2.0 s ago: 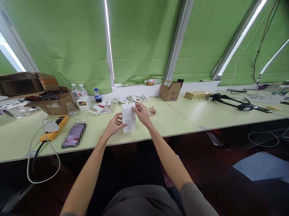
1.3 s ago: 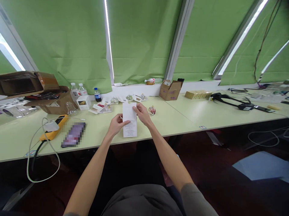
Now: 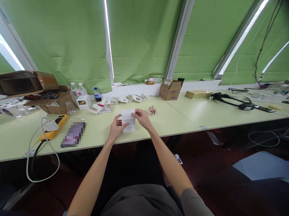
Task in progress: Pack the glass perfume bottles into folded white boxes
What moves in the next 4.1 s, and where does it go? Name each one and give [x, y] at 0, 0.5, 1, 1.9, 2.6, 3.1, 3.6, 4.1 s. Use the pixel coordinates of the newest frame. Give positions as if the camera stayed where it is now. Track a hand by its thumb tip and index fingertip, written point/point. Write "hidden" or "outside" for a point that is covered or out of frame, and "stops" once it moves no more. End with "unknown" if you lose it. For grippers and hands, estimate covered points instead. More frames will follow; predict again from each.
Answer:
right hand: [133, 114]/[133, 116] [132, 115]/[133, 117] [132, 116]/[131, 117] [131, 116]/[129, 114] [132, 114]/[129, 118] [132, 121]/[130, 115] [131, 121]/[131, 115] [134, 120]/[134, 114]

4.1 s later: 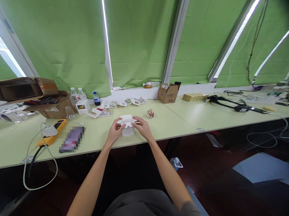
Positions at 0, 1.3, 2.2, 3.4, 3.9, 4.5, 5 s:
white folded paper box: [127, 126] [126, 125] [115, 123] [104, 122] [101, 124] stops
round pink glass perfume bottle: [150, 113] [150, 113] [150, 113] [150, 113] [150, 114] [129, 119] [124, 122]
left hand: [125, 125]/[123, 119] [126, 129]/[120, 118] [112, 125]/[108, 122] [108, 130]/[109, 126] [120, 129]/[119, 123] stops
right hand: [133, 124]/[132, 118] [132, 127]/[134, 117] [132, 128]/[131, 126] [151, 113]/[157, 110] [151, 115]/[152, 115] [131, 120]/[130, 117] [126, 124]/[124, 120]

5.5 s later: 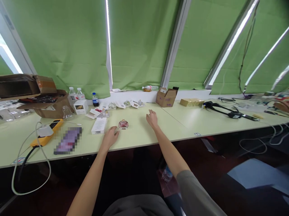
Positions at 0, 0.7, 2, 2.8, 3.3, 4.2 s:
small gold bottle cap: [147, 117] [144, 118] [133, 124] stops
right hand: [148, 115]/[149, 110] [145, 119]/[143, 116] [132, 127]/[132, 121] [134, 124]/[133, 121] [133, 125]/[133, 123] [132, 127]/[132, 126]

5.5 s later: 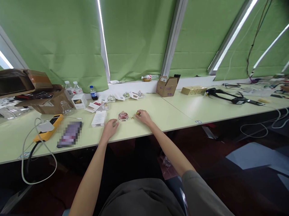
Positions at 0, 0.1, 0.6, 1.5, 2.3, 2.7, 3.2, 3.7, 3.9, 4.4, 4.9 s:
small gold spray pump: [132, 118] [132, 118] [132, 118] [132, 118] [133, 117] [129, 109] [125, 109] [123, 110] stops
left hand: [119, 123]/[118, 121] [119, 123]/[118, 121] [119, 122]/[118, 120] [124, 118]/[123, 115] stops
right hand: [136, 115]/[137, 113] [137, 113]/[138, 112] [142, 114]/[142, 116] [136, 115]/[135, 115] [133, 117]/[132, 117] [128, 109]/[127, 107] [125, 110]/[124, 108] [124, 110]/[122, 109] stops

